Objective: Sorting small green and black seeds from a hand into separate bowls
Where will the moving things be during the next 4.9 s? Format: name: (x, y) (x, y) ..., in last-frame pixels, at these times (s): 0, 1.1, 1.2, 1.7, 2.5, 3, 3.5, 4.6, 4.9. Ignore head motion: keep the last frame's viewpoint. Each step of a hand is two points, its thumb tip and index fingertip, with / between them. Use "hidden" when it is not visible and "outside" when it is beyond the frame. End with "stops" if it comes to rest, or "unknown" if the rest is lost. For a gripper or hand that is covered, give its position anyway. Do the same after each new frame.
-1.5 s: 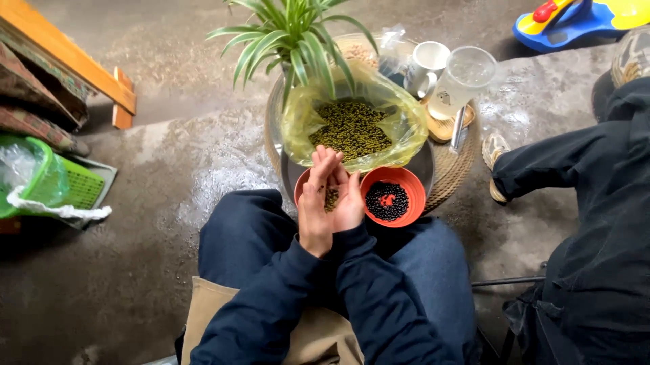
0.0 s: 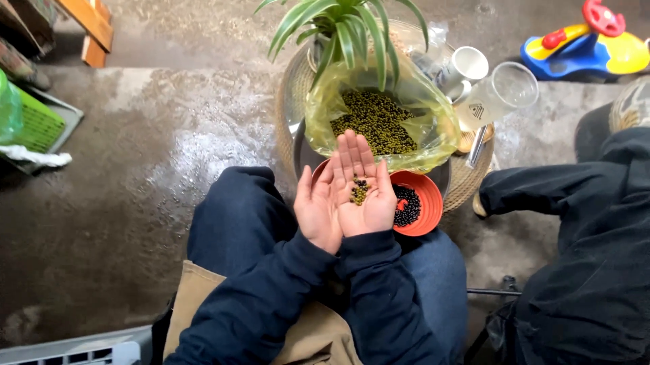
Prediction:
handful of green and black seeds: (360, 191) (363, 192) (360, 192) (333, 199) (332, 197) (332, 200) (307, 186) stops
left hand: (292, 164)/(330, 139) (307, 161)/(344, 135) (307, 161)/(343, 136) (302, 160)/(336, 137) (306, 157)/(336, 136) (309, 163)/(338, 142) (278, 147)/(305, 119) (284, 147)/(314, 120) (286, 147)/(317, 122)
right hand: (384, 159)/(360, 136) (393, 163)/(366, 138) (392, 164)/(364, 139) (383, 173)/(349, 145) (410, 175)/(358, 131) (420, 177)/(365, 134) (415, 186)/(371, 149) (318, 190)/(320, 177) (320, 189)/(319, 179)

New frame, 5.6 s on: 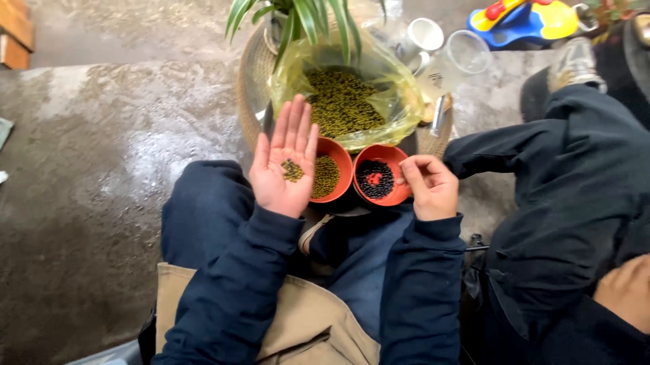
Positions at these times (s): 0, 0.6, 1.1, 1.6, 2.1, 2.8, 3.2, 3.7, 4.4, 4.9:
handful of green and black seeds: (292, 170) (296, 174) (301, 175) (304, 168) (301, 166) (298, 165) (302, 168) (304, 169) (313, 175) (307, 170)
left hand: (261, 131)/(286, 102) (266, 133)/(294, 106) (269, 136)/(301, 107) (273, 129)/(301, 100) (270, 128)/(298, 99) (268, 130)/(295, 100) (271, 130)/(300, 101) (276, 130)/(303, 102) (290, 138)/(318, 111) (282, 132)/(307, 103)
right hand: (407, 163)/(403, 165) (357, 172)/(359, 165) (316, 174)/(326, 182) (320, 174)/(329, 178) (331, 168)/(339, 171) (327, 177)/(333, 171) (311, 173)/(316, 161) (377, 164)/(373, 155) (325, 172)/(323, 163) (345, 166)/(343, 158)

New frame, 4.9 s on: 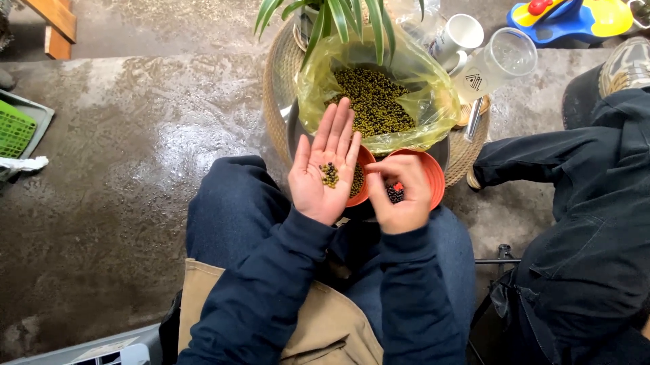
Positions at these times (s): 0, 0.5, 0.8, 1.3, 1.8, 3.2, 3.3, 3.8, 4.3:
left hand: (305, 134)/(332, 104) (315, 141)/(337, 106) (316, 139)/(337, 102) (311, 138)/(329, 101) (316, 142)/(334, 105) (317, 145)/(337, 107) (316, 144)/(335, 106) stops
right hand: (370, 172)/(368, 164) (333, 184)/(354, 182) (336, 180)/(356, 181) (353, 181)/(365, 181) (344, 174)/(358, 182) (329, 180)/(352, 177) (333, 180)/(353, 179) (343, 187)/(356, 184) (337, 180)/(352, 177)

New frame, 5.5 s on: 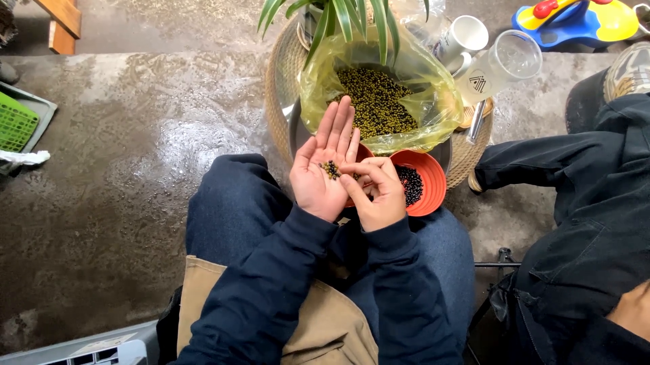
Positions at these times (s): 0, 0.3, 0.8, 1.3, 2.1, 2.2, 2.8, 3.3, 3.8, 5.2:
right hand: (345, 176)/(346, 164) (352, 171)/(349, 164) (342, 177)/(343, 169) (359, 173)/(362, 164) (404, 171)/(403, 159) (371, 171)/(371, 164) (339, 180)/(342, 179) (376, 171)/(378, 161) (350, 171)/(348, 167) (345, 179)/(356, 175)

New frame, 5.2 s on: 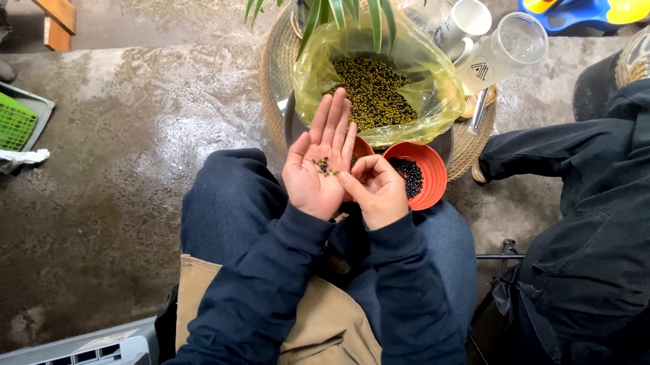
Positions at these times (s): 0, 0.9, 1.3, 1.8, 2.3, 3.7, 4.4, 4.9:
left hand: (307, 135)/(327, 96) (306, 135)/(326, 96) (310, 137)/(330, 98) (310, 137)/(331, 98) (309, 137)/(329, 98) (317, 144)/(339, 109) stops
right hand: (341, 174)/(352, 170) (341, 170)/(353, 164) (334, 175)/(347, 170) (338, 172)/(351, 167) (337, 169)/(348, 159) (330, 171)/(338, 168) (349, 174)/(353, 160) (333, 175)/(334, 170)

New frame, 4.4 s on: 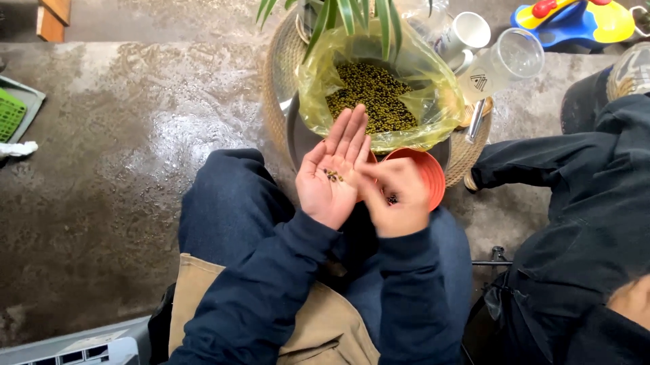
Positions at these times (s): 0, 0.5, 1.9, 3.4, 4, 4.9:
left hand: (323, 145)/(347, 110) (325, 148)/(348, 112) (321, 145)/(341, 105) (327, 147)/(348, 110) (324, 146)/(345, 109) (418, 145)/(447, 117)
right hand: (354, 176)/(360, 163) (339, 177)/(340, 172) (335, 175)/(338, 171) (335, 182)/(336, 168) (357, 170)/(355, 168) (516, 174)/(491, 163)

